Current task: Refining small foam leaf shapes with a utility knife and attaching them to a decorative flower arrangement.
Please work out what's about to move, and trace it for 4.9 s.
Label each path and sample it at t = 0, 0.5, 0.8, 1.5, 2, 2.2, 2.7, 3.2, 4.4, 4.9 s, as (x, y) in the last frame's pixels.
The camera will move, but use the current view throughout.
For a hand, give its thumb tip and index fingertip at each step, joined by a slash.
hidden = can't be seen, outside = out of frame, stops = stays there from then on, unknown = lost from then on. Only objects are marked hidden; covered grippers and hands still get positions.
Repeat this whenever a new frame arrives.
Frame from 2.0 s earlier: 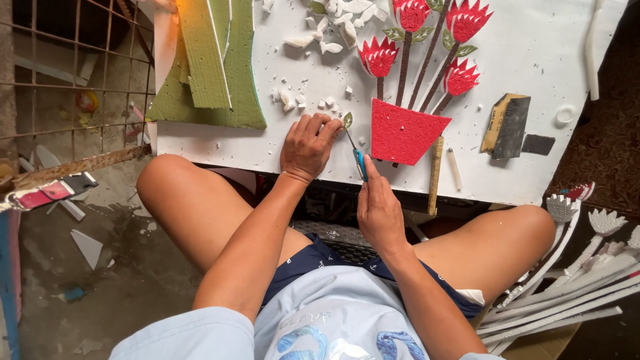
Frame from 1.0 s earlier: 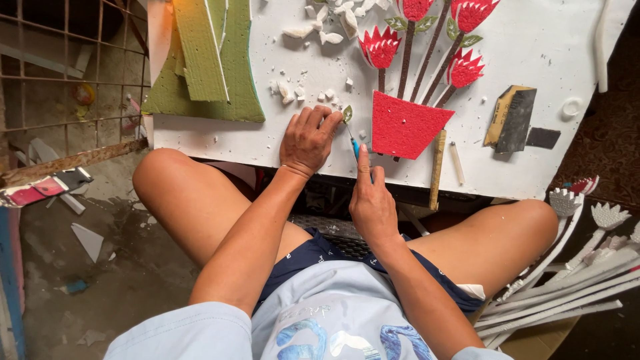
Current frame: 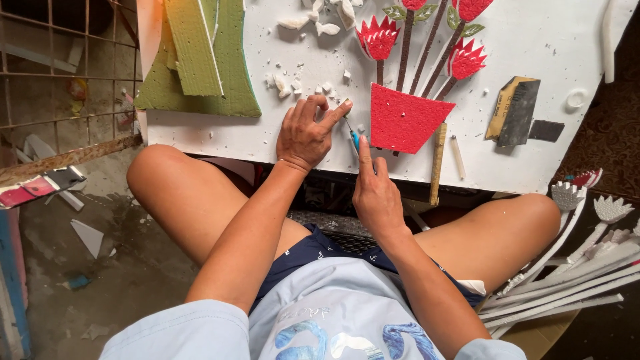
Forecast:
blue utility knife: (356, 142) (367, 164) (474, 169) (380, 178) (379, 179) (359, 139) (346, 154) (335, 155) (491, 137) (482, 119)
small green foam leaf: (346, 107) (346, 107) (342, 109) (356, 108) (345, 118) (317, 122) (320, 127) (321, 122) (324, 116) (331, 119)
left hand: (328, 112)/(350, 101) (327, 112)/(349, 101) (325, 117)/(345, 103) (336, 115)/(351, 95) (349, 123)/(350, 113) (316, 128)/(316, 126) (321, 133)/(321, 124) (325, 129)/(323, 121) (325, 119)/(327, 106) (335, 122)/(327, 112)
right hand: (364, 174)/(362, 138) (380, 195)/(374, 159) (469, 186)/(478, 161) (380, 193)/(380, 172) (378, 195)/(374, 179) (357, 155)/(349, 141) (345, 177)/(353, 145) (337, 174)/(338, 140) (480, 152)/(501, 129) (448, 159)/(459, 161)

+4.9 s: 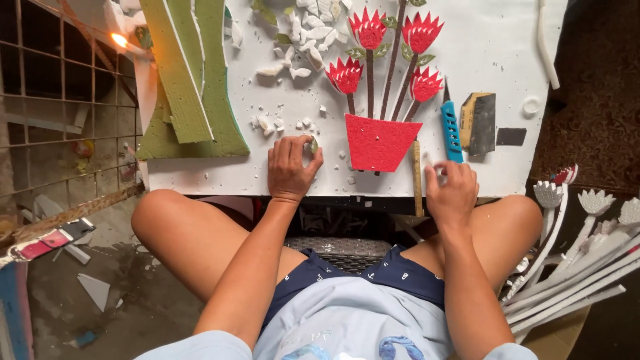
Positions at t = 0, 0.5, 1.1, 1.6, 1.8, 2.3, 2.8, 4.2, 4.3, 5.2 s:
small green foam leaf: (313, 146) (312, 143) hidden hidden hidden (308, 141) (308, 141) (312, 142) (312, 141) (430, 36)
short glue stick: (431, 168) (350, 101) (138, 47) (139, 48) (143, 39) (326, 130) (322, 136) (471, 66) (470, 70) hidden
left hand: (317, 148)/(309, 141) (318, 145)/(307, 138) (307, 159)/(297, 144) (311, 158)/(301, 136) (315, 158)/(307, 134) (315, 145)/(304, 135) stops
right hand: (427, 169)/(438, 171) (337, 108)/(348, 93) (148, 42)/(163, 60) (142, 46)/(148, 49) (152, 41)/(155, 51) (333, 137)/(326, 130) (328, 141)/(321, 135) (479, 65)/(488, 55) (456, 66)/(463, 59) (424, 45)/(434, 30)

